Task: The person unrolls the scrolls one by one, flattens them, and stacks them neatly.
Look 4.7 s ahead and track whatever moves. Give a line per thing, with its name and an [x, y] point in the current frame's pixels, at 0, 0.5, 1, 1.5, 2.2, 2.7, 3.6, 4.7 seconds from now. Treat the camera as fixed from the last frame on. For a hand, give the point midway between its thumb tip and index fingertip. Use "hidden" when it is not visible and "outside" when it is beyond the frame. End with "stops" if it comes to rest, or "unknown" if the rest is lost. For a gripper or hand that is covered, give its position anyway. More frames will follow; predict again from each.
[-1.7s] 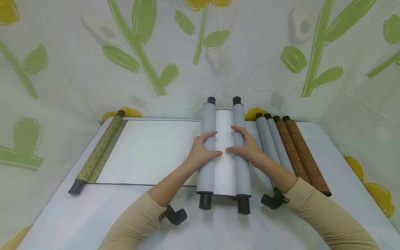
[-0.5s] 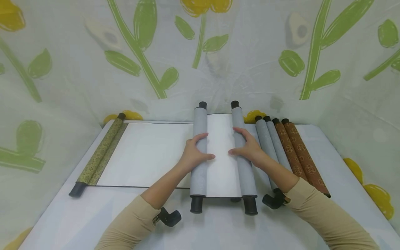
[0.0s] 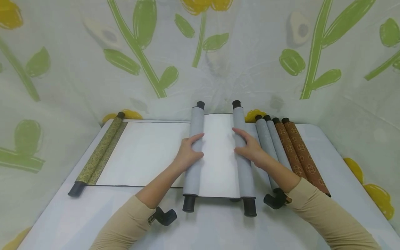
left hand: [201, 144] [201, 145] [195, 146] [195, 147] [189, 144] [187, 147] [183, 147] [176, 147]
right hand: [234, 139] [233, 141] [239, 141] [236, 142] [244, 140] [243, 141] [245, 141] [247, 140]

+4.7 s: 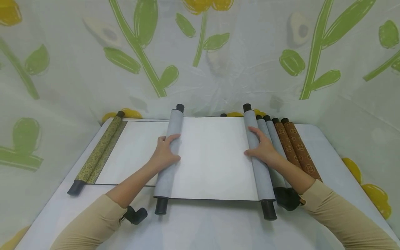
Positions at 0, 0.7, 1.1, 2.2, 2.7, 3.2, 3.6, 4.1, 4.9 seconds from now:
grey scroll with black ends: [213, 156] [211, 155] [210, 155] [207, 156] [205, 156] [203, 156] [203, 157] [203, 157] [198, 158]
left hand: [176, 147] [172, 146] [167, 145] [157, 143] [153, 141] [152, 143] [147, 142] [147, 144] [136, 142]
right hand: [247, 140] [247, 140] [248, 141] [254, 138] [254, 139] [251, 140] [254, 140] [258, 139] [260, 138]

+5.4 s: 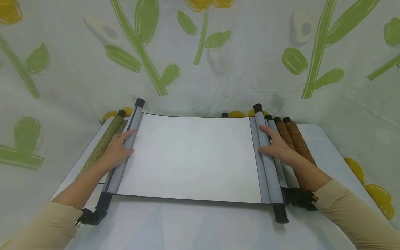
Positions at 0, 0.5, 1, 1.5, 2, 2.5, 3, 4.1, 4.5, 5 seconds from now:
grey scroll with black ends: [194, 156] [189, 156] [181, 149] [175, 145] [174, 145] [177, 150] stops
left hand: [130, 139] [122, 137] [114, 132] [109, 127] [109, 128] [114, 134] [115, 139] [109, 139] [115, 134] [135, 133]
right hand: [259, 137] [257, 135] [247, 130] [238, 127] [236, 126] [237, 130] [235, 133] [249, 141] [259, 144] [271, 148]

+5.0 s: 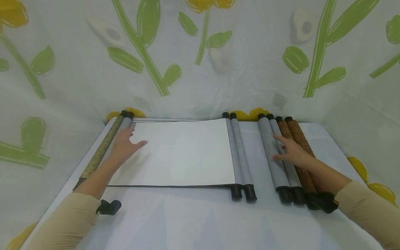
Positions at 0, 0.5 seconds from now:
left hand: [137, 133] [157, 133]

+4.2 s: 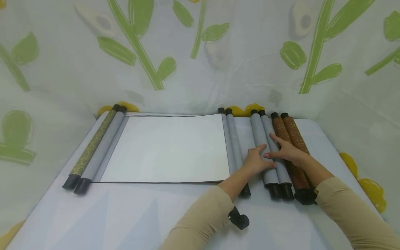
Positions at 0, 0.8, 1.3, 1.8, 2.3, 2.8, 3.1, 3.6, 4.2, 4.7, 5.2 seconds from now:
grey scroll with black ends: [268, 149] [270, 160] [269, 160] [262, 158] [249, 154] [231, 154] [226, 155] [223, 155] [218, 153] stops
left hand: [271, 154] [273, 160] [275, 160] [270, 157] [258, 152] [235, 149] [222, 147] [218, 145] [204, 143] [207, 144] [199, 142]
right hand: [267, 144] [267, 153] [265, 152] [259, 150] [245, 142] [230, 140] [230, 141] [227, 140] [231, 138] [232, 138] [237, 139]

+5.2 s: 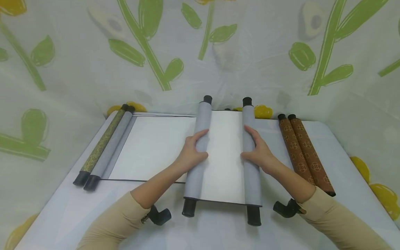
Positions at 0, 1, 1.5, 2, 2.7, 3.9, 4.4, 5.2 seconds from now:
left hand: [205, 142] [196, 142] [196, 141] [187, 141] [185, 143] [173, 137] [174, 138] [169, 136]
right hand: [243, 140] [248, 140] [245, 138] [250, 140] [251, 140] [262, 136] [260, 139] [267, 133]

